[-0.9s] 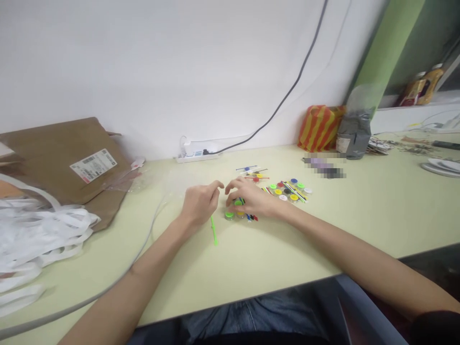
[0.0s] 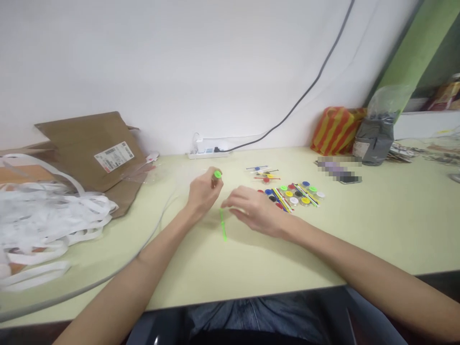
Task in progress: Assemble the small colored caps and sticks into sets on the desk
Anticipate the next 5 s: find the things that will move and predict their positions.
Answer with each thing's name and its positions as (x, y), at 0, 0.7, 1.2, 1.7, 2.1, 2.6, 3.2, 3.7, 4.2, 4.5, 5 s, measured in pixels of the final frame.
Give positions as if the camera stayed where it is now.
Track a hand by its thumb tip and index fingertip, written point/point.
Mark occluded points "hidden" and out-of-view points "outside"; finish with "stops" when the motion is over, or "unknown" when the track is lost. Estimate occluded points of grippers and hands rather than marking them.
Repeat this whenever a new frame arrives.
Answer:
green round cap: (218, 174) (231, 184) (231, 184) (237, 184) (240, 184) (241, 184) (243, 185) (246, 185) (242, 183) stops
green plastic stick: (224, 225) (220, 223) (223, 229) (243, 179) (236, 180) (237, 183) (236, 183) (240, 185) stops
left hand: (220, 180)/(224, 175) (234, 186)/(233, 183) (234, 188)/(234, 184) (241, 189)/(239, 185) (248, 190)/(244, 193) (251, 188)/(246, 199) (246, 185)/(249, 198) (243, 181)/(250, 194) (237, 173)/(252, 187) (238, 175)/(251, 187) (241, 178)/(252, 187)
right hand: (233, 208)/(223, 209) (230, 225)/(227, 232) (229, 222)/(225, 228) (252, 179)/(247, 183) (247, 182)/(244, 180) (251, 182)/(245, 183) (251, 184)/(243, 185) (250, 189)/(239, 179) (250, 188)/(243, 181) stops

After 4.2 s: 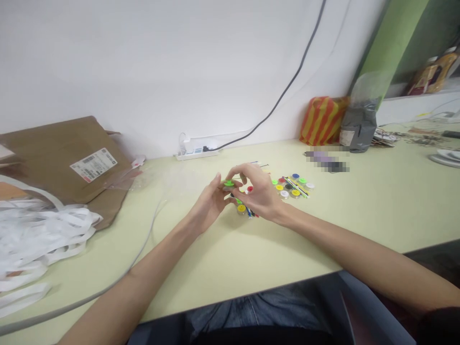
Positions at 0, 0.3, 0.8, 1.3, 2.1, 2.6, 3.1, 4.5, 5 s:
green round cap: (229, 183) (229, 183) (229, 182) (245, 160) stops
green plastic stick: (229, 185) (229, 185) (229, 184) (245, 161) stops
left hand: (223, 173)/(240, 186) (224, 175)/(239, 186) (228, 178)/(240, 186) (243, 194)/(244, 198) (237, 194)/(238, 197) (237, 195)/(243, 197) (238, 195)/(242, 199) (192, 178)/(193, 170) (188, 185)/(195, 179)
right hand: (238, 187)/(229, 181) (237, 186)/(230, 181) (236, 185)/(232, 180) (246, 183)/(229, 180) (232, 198)/(220, 205) unknown

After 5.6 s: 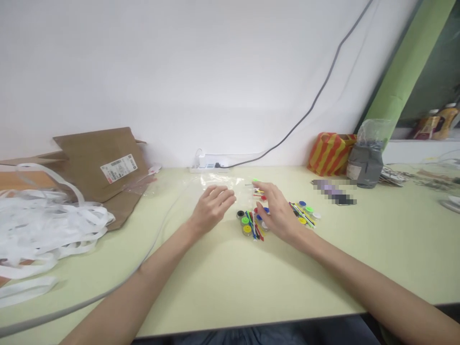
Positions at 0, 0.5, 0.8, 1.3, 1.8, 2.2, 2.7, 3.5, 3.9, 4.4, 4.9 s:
clear plastic bag: (226, 187) (238, 197) (240, 199) (241, 198) (241, 201) (243, 202) (248, 202) (255, 210) (254, 207) (241, 197) (241, 199)
left hand: (229, 201)/(235, 204) (230, 201)/(241, 200) (223, 201)/(234, 201) (228, 195)/(233, 192) (232, 198)/(241, 192) (238, 202)/(236, 207) (225, 204)/(250, 190) (232, 217)/(256, 193) (235, 220)/(249, 191) (226, 201)/(233, 179) (230, 202)/(239, 183)
right hand: (262, 205)/(252, 185) (259, 204)/(261, 197) (260, 203)/(260, 206) (265, 201)/(259, 198) (263, 205)/(251, 194) (258, 206)/(252, 206) (259, 209)/(250, 208) (253, 219)/(238, 219) (257, 220)/(244, 225) (276, 194)/(273, 194) (277, 197)/(276, 198)

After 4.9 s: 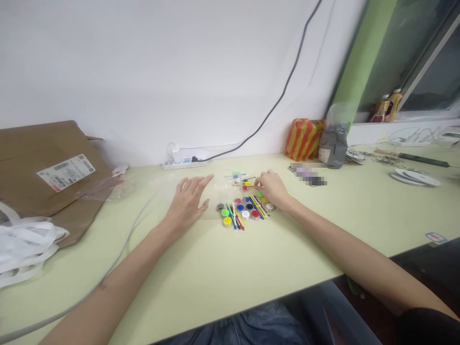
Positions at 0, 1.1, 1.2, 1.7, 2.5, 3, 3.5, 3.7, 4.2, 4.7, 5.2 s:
clear plastic bag: (218, 194) (214, 186) (215, 186) (217, 193) (194, 181) (190, 181) (190, 178) (206, 183) (219, 193) (200, 182) (190, 185)
red cap and stick set: (246, 188) (244, 176) (242, 176) (236, 179) (193, 193) (195, 203) (192, 202) (194, 199) (196, 205) (198, 212) (195, 201)
yellow cap and stick set: (248, 183) (248, 183) (248, 183) (248, 183) (248, 183) (248, 182) (247, 168) (239, 175) (226, 190) (200, 193) hidden
left hand: (207, 198)/(214, 177) (202, 198)/(205, 174) (203, 199)/(206, 174) (208, 202)/(211, 176) (208, 193)/(196, 175) (203, 188)/(193, 175) (205, 189)/(194, 172) (209, 198)/(201, 174) (209, 203)/(215, 178) (209, 195)/(199, 175) (202, 187)/(198, 178)
right hand: (257, 186)/(256, 188) (257, 168)/(256, 171) (255, 168)/(254, 172) (250, 171)/(249, 174) (255, 184)/(246, 185) (247, 187)/(249, 194) (255, 176)/(248, 175) (251, 178)/(246, 178) (240, 187)/(242, 186) (257, 171)/(247, 169) (252, 175)/(252, 177)

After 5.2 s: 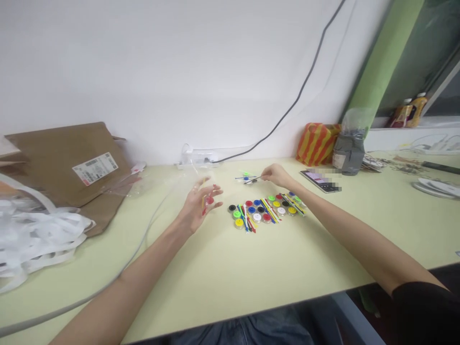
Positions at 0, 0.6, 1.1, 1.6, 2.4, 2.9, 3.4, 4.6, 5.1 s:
clear plastic bag: (206, 184) (222, 198) (226, 202) (226, 202) (228, 209) (227, 207) stops
red cap and stick set: (209, 200) (221, 216) (223, 218) (224, 218) (224, 224) stops
black cap and stick set: (254, 179) (224, 151) (222, 198) (221, 199) (221, 203) stops
white cap and stick set: (253, 180) (253, 180) (253, 180) (251, 180) (231, 180) (227, 193) (223, 206) hidden hidden
blue cap and stick set: (246, 178) (246, 178) (246, 178) (246, 178) (246, 178) (246, 178) (246, 178) (250, 143) (221, 179)
left hand: (217, 187)/(213, 178) (228, 204)/(233, 183) (229, 208)/(235, 184) (230, 207)/(234, 184) (232, 218)/(240, 191) (232, 218)/(238, 189) stops
right hand: (264, 177)/(263, 180) (220, 135)/(225, 142) (222, 146)/(218, 151) (257, 183)/(255, 180) (236, 165)/(230, 169) (230, 177)/(223, 181) (239, 149)/(231, 146) (252, 131)/(253, 134) (221, 167)/(223, 167)

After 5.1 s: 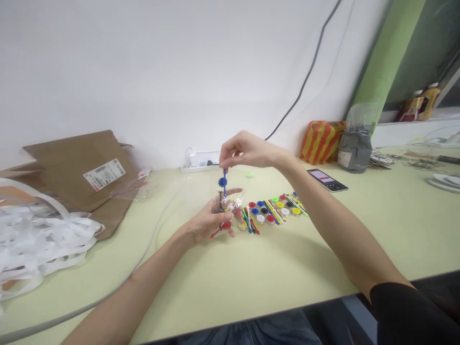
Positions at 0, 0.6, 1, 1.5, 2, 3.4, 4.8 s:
green round cap: (249, 175) (249, 175) (249, 175) (252, 171) (233, 146) (220, 185) (243, 215)
green plastic stick: (249, 176) (249, 176) (249, 176) (252, 172) (230, 151) (221, 186) (242, 216)
clear plastic bag: (230, 207) (229, 207) (230, 205) (230, 206) (230, 207) (225, 191) (239, 218)
red cap and stick set: (226, 225) (226, 226) (227, 225) (226, 225) (227, 226) hidden (242, 237)
black cap and stick set: (221, 206) (220, 207) (221, 206) (221, 206) (222, 207) (219, 199) (233, 231)
blue cap and stick set: (223, 181) (221, 199) (223, 199) (223, 200) (223, 201) (217, 193) (231, 223)
left hand: (235, 218)/(240, 189) (234, 217)/(241, 189) (235, 217)/(243, 192) (235, 216)/(243, 192) (235, 217)/(243, 193) (234, 205)/(236, 188) (229, 193)/(233, 191)
right hand: (222, 169)/(224, 169) (224, 176)/(224, 176) (244, 173)/(238, 168) (257, 167)/(257, 171) (237, 128)/(243, 142) (221, 165)/(221, 165) (250, 191)/(249, 190)

